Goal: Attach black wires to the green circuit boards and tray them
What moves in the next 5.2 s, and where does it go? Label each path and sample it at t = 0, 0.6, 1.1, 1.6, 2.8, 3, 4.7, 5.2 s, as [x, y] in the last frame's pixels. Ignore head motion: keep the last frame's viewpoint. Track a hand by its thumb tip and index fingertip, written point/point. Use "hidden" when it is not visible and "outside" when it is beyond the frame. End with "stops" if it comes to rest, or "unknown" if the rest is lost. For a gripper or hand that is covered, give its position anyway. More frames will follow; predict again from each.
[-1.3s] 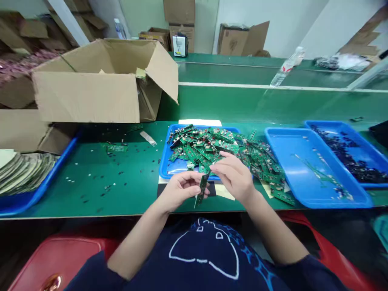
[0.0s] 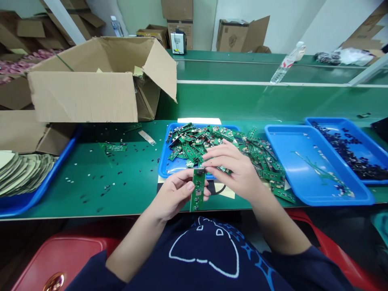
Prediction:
green circuit board: [198, 190] [202, 177] [190, 167] [180, 163] [205, 180] [207, 181] [296, 173] [302, 176]
thin black strip: [220, 188] [221, 178] [219, 176] [252, 192] [236, 196] [239, 192] hidden [214, 200]
left hand: [197, 185]/[204, 176] [197, 180]/[205, 168] [187, 172]/[195, 162] [182, 168]/[186, 155] [192, 181]/[204, 175] [198, 183]/[210, 174] [191, 162]/[187, 156] [207, 177]/[203, 174]
right hand: [210, 168]/[204, 171] [208, 179]/[206, 179] [217, 185]/[207, 173] [260, 232]/[234, 199] [207, 185]/[211, 192] [206, 186]/[213, 191] [297, 162]/[306, 166] [211, 176]/[200, 170]

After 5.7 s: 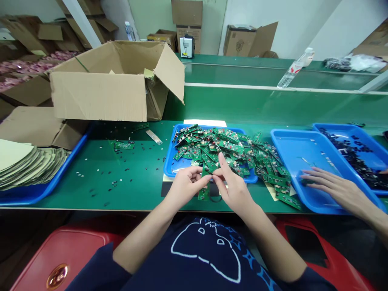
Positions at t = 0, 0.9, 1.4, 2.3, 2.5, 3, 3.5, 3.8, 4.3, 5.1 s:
green circuit board: [204, 185] [208, 184] [205, 182] [209, 171] [206, 170] [209, 173] [211, 173] [207, 168] [210, 172] [206, 170]
thin black strip: [215, 200] [215, 196] [221, 191] [231, 181] [232, 188] [226, 205] [233, 199] [221, 198] hidden hidden
left hand: [211, 177]/[207, 179] [208, 174]/[208, 184] [206, 172]/[212, 177] [208, 179]/[213, 166] [207, 177]/[209, 165] [205, 177]/[211, 170] [211, 183]/[212, 170] [209, 173]/[208, 162] [210, 180]/[212, 165] [205, 177]/[208, 167]
right hand: [216, 178]/[215, 154] [214, 178]/[215, 153] [222, 173]/[214, 173] [216, 178]/[214, 173] [216, 180]/[210, 175] [213, 185]/[213, 188] [212, 177]/[215, 186] [211, 171]/[207, 160] [216, 169]/[211, 172] [234, 162]/[247, 141]

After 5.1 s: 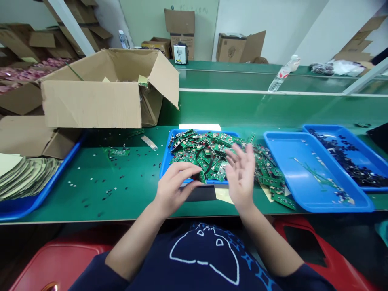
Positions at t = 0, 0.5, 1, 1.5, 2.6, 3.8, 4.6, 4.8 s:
green circuit board: [201, 176] [207, 179] [206, 178] [206, 175] [206, 192] [293, 182] stops
green circuit board: hidden hidden hidden hidden hidden hidden [184, 167] [198, 177]
thin black strip: hidden [228, 204] [224, 196] [225, 195] [216, 178] hidden [215, 176] [213, 177]
left hand: [201, 182]/[203, 172] [198, 186]/[208, 180] [197, 181]/[206, 176] [200, 180]/[207, 173] [211, 183]/[214, 191] [198, 172]/[197, 169] [194, 169]/[192, 167] [212, 182]/[209, 181]
right hand: [228, 167]/[240, 146] [212, 189]/[213, 195] [208, 184]/[210, 187] [211, 180]/[213, 187] [214, 183]/[218, 158] [236, 175]/[248, 151] [223, 175]/[219, 173] [219, 179]/[213, 178]

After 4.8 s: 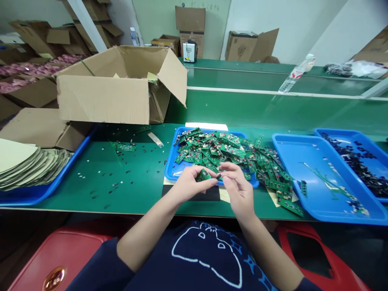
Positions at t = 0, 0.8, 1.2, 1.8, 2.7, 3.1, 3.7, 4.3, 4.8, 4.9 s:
green circuit board: [204, 176] [207, 189] [208, 190] [207, 187] [203, 175] [206, 172] [207, 172] [205, 169] [208, 174] [209, 174]
thin black strip: [219, 176] [232, 176] [228, 176] [223, 176] hidden hidden [219, 189] hidden hidden hidden
left hand: [218, 182]/[214, 180] [214, 184]/[217, 172] [216, 186]/[222, 192] [212, 176]/[212, 189] [207, 182]/[212, 165] [207, 181]/[209, 165] [203, 176]/[209, 166] [205, 177]/[206, 161] [208, 182]/[209, 165] [208, 184]/[210, 168]
right hand: [224, 179]/[219, 178] [232, 174]/[230, 174] [216, 185]/[217, 189] [216, 179]/[218, 168] [221, 178]/[221, 166] [215, 185]/[208, 175] [213, 180]/[215, 192] [208, 176]/[206, 171] [208, 174]/[208, 176] [210, 173]/[209, 175]

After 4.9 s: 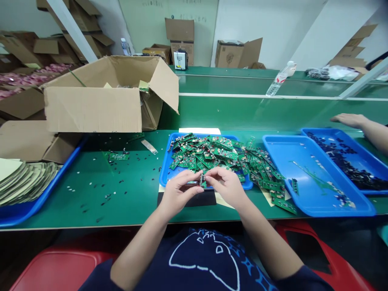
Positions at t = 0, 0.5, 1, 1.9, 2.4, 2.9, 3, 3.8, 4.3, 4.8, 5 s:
green circuit board: [202, 179] [203, 184] [202, 183] [205, 180] [197, 188] [252, 183] [281, 179] [290, 182] stops
left hand: [203, 189]/[204, 173] [203, 196]/[206, 185] [202, 189]/[203, 178] [202, 187]/[206, 176] [202, 183]/[206, 188] [228, 200]/[228, 187] [225, 204]/[228, 194] [223, 204]/[226, 198] [230, 202]/[231, 196] [191, 200]/[189, 199] [163, 201]/[156, 199]
right hand: [204, 178]/[204, 180] [222, 177]/[221, 164] [211, 187]/[204, 188] [208, 186]/[213, 196] [211, 178]/[213, 174] [263, 177]/[266, 170] [292, 177]/[302, 169] [257, 197]/[253, 190] [240, 200]/[237, 195] [212, 205]/[207, 204] [180, 212]/[172, 205]

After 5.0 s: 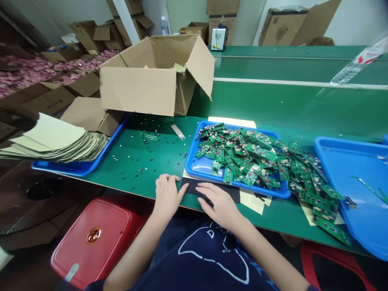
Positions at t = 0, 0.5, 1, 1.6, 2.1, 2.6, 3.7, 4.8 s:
green circuit board: hidden hidden hidden hidden hidden [217, 166] [234, 194] [231, 192]
thin black strip: hidden hidden hidden [308, 202] [309, 197] [262, 182] hidden hidden
left hand: [186, 183]/[179, 180] [186, 187]/[184, 182] [185, 188]/[185, 183] [181, 185]/[186, 184] [219, 180]/[210, 174] [215, 170]/[214, 169] [246, 186]/[256, 182] [239, 179]/[237, 198]
right hand: [202, 199]/[194, 190] [189, 184]/[185, 181] [188, 185]/[187, 186] [373, 211]/[380, 209] [306, 196]/[317, 197] [262, 191]/[260, 184] [248, 185]/[238, 172] [246, 174]/[240, 176]

